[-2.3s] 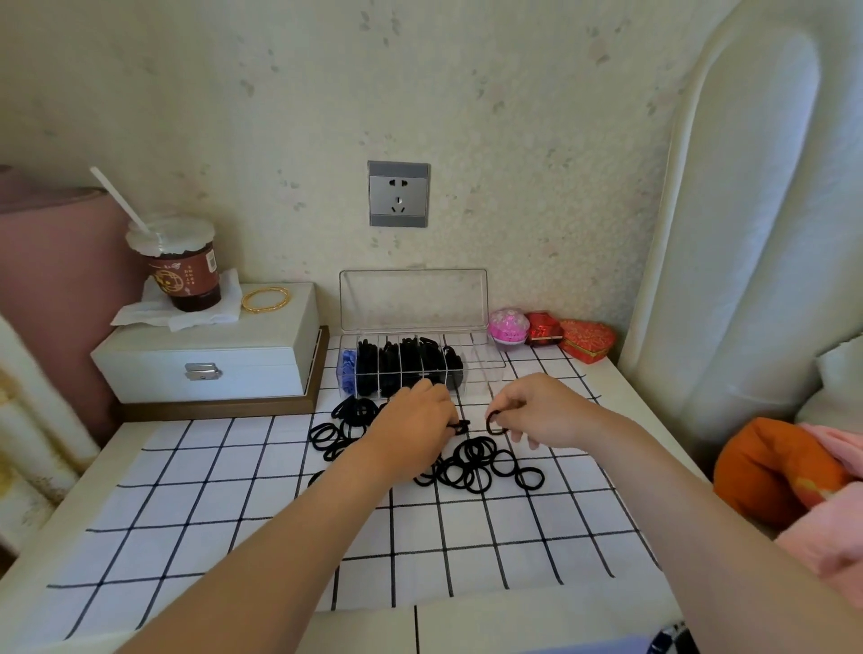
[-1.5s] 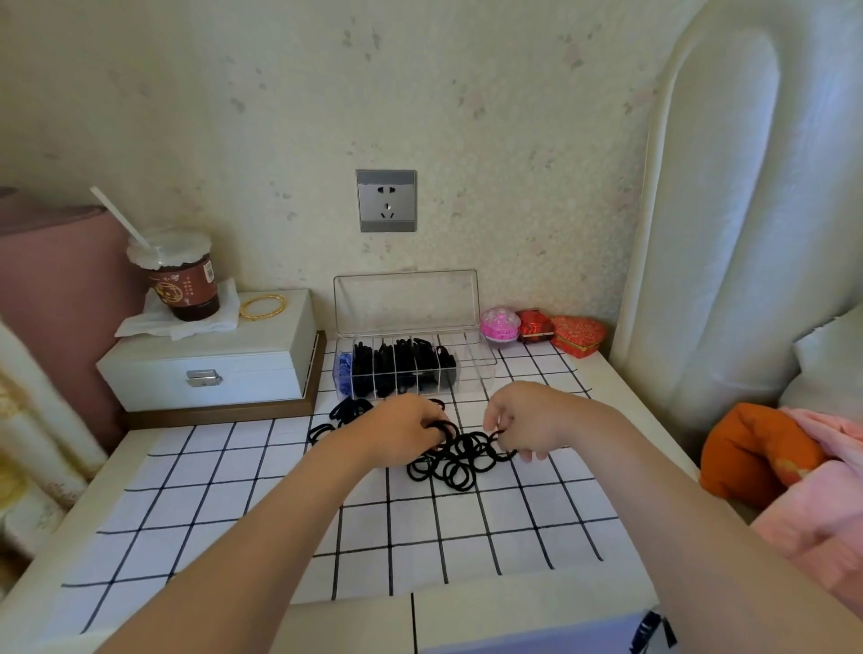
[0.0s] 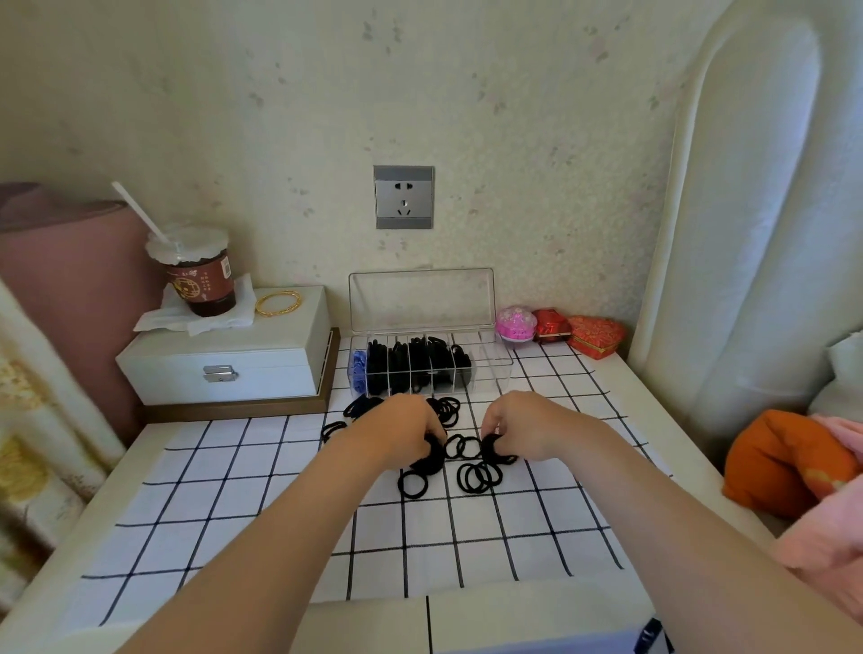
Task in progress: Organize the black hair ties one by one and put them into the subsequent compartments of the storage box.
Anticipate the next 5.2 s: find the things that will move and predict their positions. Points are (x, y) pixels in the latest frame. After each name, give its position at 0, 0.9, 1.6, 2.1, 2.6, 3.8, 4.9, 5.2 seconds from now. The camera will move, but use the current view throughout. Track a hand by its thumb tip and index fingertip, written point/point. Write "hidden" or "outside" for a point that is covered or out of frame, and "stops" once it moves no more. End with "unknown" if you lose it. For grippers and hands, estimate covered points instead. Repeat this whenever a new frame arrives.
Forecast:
bunch of black hair ties: (496, 449) (478, 480) (436, 422) (434, 429) (439, 400) (477, 350) (479, 364) (474, 364)
left hand: (424, 440)/(450, 440) (423, 427)/(435, 422) (437, 426)/(446, 421) (438, 417)/(450, 412) (435, 387)/(437, 380) (457, 347)/(466, 327) (473, 364)/(477, 336) (490, 373)/(486, 347)
right hand: (496, 442)/(481, 438) (477, 472)/(463, 473) (436, 423)/(425, 411) (443, 422)/(430, 410) (444, 388)/(435, 391) (482, 346)/(481, 353) (486, 352)/(474, 370) (532, 332)/(505, 328)

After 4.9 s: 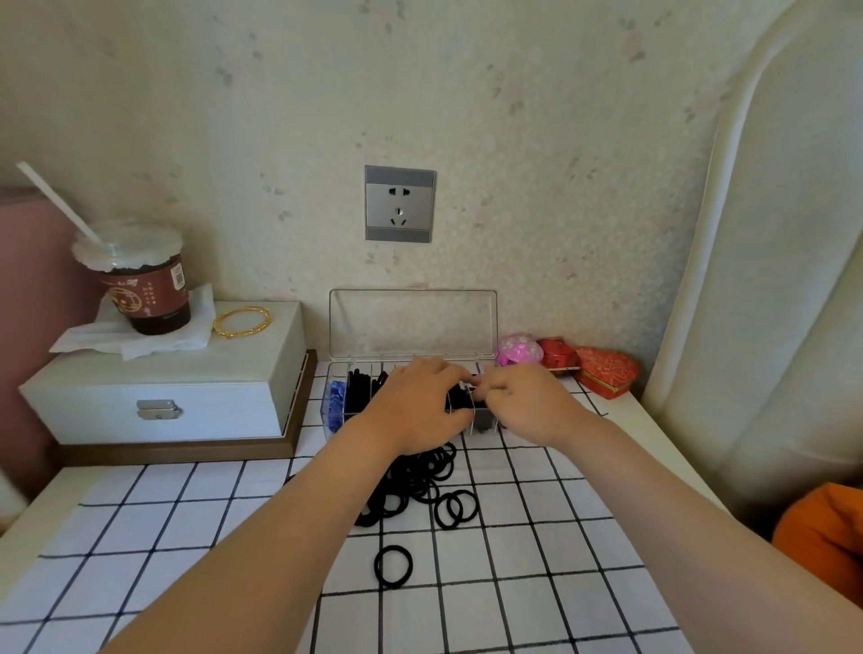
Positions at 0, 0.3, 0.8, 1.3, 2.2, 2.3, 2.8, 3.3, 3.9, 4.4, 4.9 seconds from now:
bunch of black hair ties: hidden hidden hidden hidden hidden hidden (380, 473) (395, 463) (384, 468) (385, 491) (396, 481)
left hand: (472, 407)/(477, 371) (492, 417)/(486, 384) (466, 406)/(473, 361) (371, 477)/(384, 458) (320, 492)/(352, 463) (321, 494)/(349, 469) (335, 481)/(349, 460) (356, 470)/(370, 459) (334, 459)/(342, 462) (328, 489)/(338, 484) (319, 505)/(344, 484)
right hand: (488, 392)/(473, 412) (543, 370)/(511, 363) (495, 410)/(471, 385) (438, 467)/(415, 436) (382, 462)/(346, 449) (372, 473)/(338, 464) (368, 482)/(362, 460) (397, 455)/(390, 451) (372, 462)/(363, 468) (384, 482)/(371, 482) (390, 483)/(368, 467)

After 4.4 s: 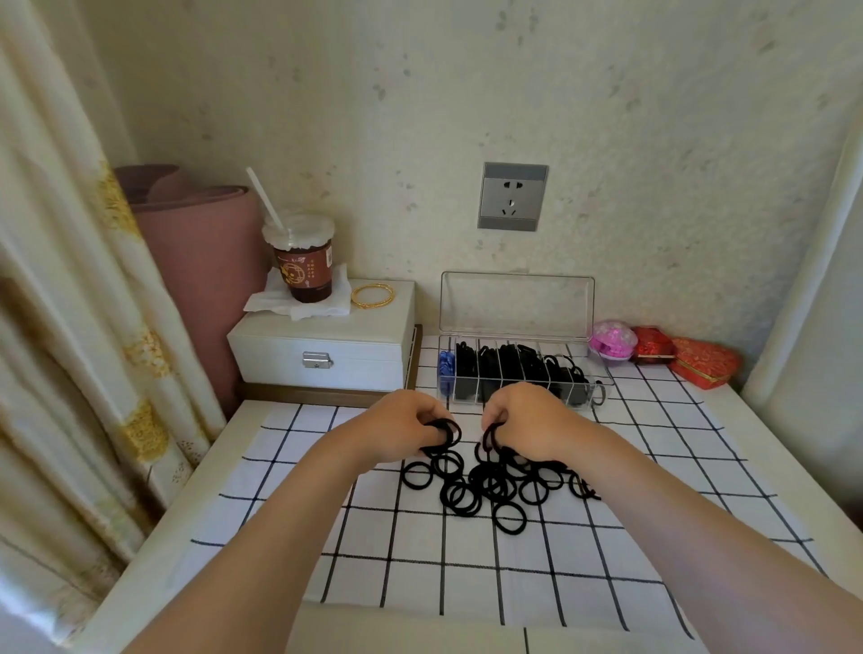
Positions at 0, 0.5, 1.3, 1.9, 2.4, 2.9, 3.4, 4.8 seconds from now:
bunch of black hair ties: (494, 442) (505, 434) (485, 423) (494, 480) (511, 426) (501, 411) (503, 414) (536, 409)
left hand: (451, 432)/(459, 429) (438, 447)/(455, 435) (406, 462)/(424, 458) (431, 454)/(442, 444) (452, 411)/(464, 401) (498, 392)/(513, 406) (505, 409)/(518, 409) (534, 405)/(547, 403)
right hand: (492, 435)/(482, 433) (500, 435)/(481, 420) (484, 413)/(473, 410) (495, 475)/(511, 478) (519, 422)/(500, 423) (519, 408)/(501, 400) (513, 410)/(510, 399) (535, 403)/(533, 400)

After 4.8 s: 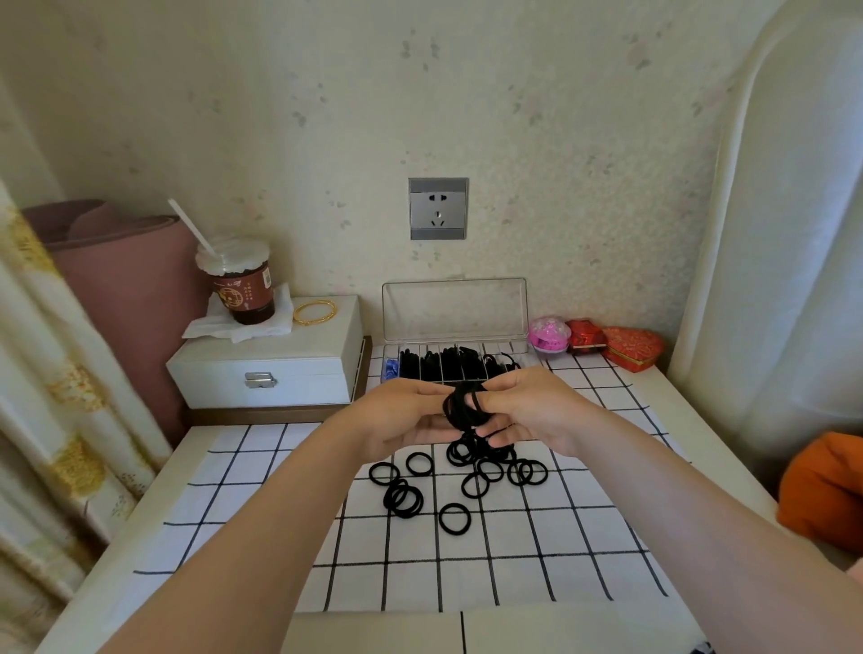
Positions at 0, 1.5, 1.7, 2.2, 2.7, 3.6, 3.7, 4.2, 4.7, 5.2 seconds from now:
bunch of black hair ties: (467, 406) (522, 343) (519, 350) (520, 360) (523, 362) (520, 365) (524, 364) (516, 374) stops
left hand: (462, 402)/(475, 400) (491, 356)/(506, 332) (504, 359)/(518, 328) (515, 368)/(519, 336) (532, 372)/(532, 345) (526, 383)/(529, 343) (528, 389)/(535, 352) (522, 386)/(522, 345) (487, 402)/(497, 386) (454, 455)/(470, 425)
right hand: (464, 400)/(466, 398) (522, 342)/(534, 356) (521, 342)/(530, 346) (533, 359)/(531, 346) (534, 363)/(525, 352) (547, 364)/(545, 366) (550, 359)/(548, 358) (533, 377)/(533, 388) (518, 389)/(512, 385) (498, 442)/(464, 439)

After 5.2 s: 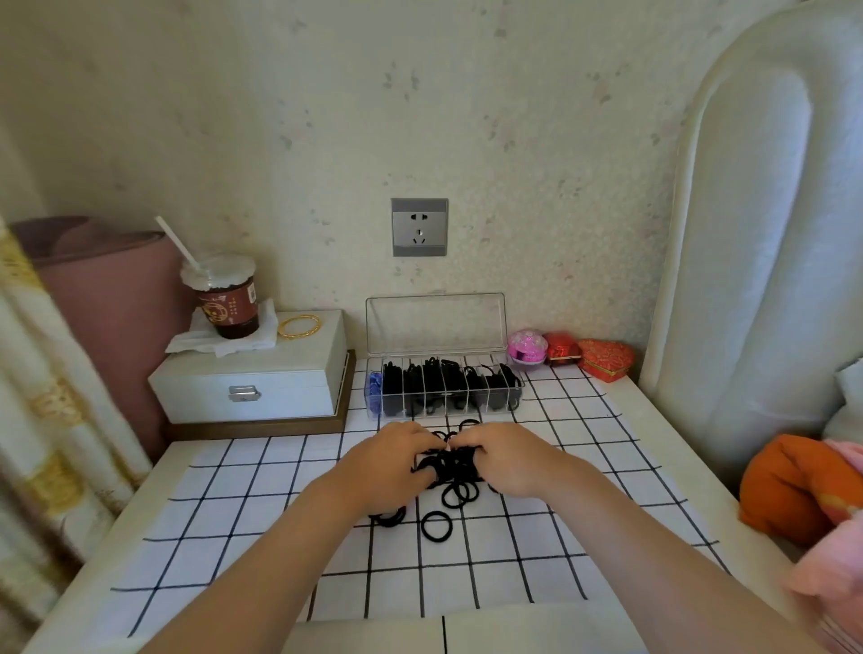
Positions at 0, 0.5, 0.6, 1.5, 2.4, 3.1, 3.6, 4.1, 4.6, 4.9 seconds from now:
bunch of black hair ties: (462, 463) (461, 464) (461, 466) (465, 483) (416, 493) (377, 505) (390, 503) (406, 456) (412, 445) (424, 425)
left hand: (436, 464)/(451, 435) (415, 452)/(444, 446) (433, 448)/(439, 447) (424, 477)/(442, 470) (352, 476)/(364, 468) (361, 464)/(377, 459) (372, 458)/(377, 456) (406, 450)/(415, 452) (408, 438)/(424, 441) (417, 417)/(431, 409)
right hand: (479, 450)/(446, 448) (464, 459)/(445, 451) (462, 461)/(447, 456) (467, 479)/(442, 472) (417, 480)/(406, 484) (376, 498)/(409, 503) (398, 504)/(387, 494) (408, 459)/(400, 459) (413, 446)/(414, 443) (422, 421)/(420, 422)

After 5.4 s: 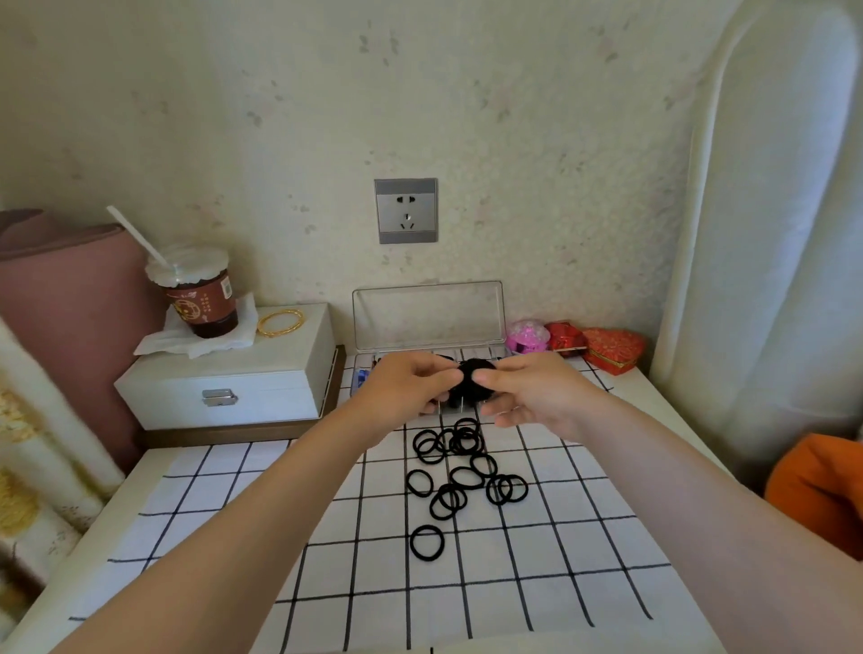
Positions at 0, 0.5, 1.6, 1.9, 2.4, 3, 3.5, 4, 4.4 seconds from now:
bunch of black hair ties: (472, 382) (484, 354) (476, 371) (484, 373) stops
left hand: (457, 371)/(464, 365) (459, 360)/(458, 332) (478, 378)/(476, 346) (479, 380)/(476, 334) (463, 410)/(468, 361) (478, 393)/(476, 370) (477, 403)/(482, 352) (480, 396)/(476, 337) (459, 419)/(468, 404)
right hand: (473, 377)/(470, 378) (482, 350)/(488, 354) (476, 386)/(475, 380) (494, 388)/(480, 380) (527, 383)/(504, 355) (480, 389)/(490, 359) (475, 385)/(483, 377) (491, 383)/(487, 376) (503, 411)/(482, 416)

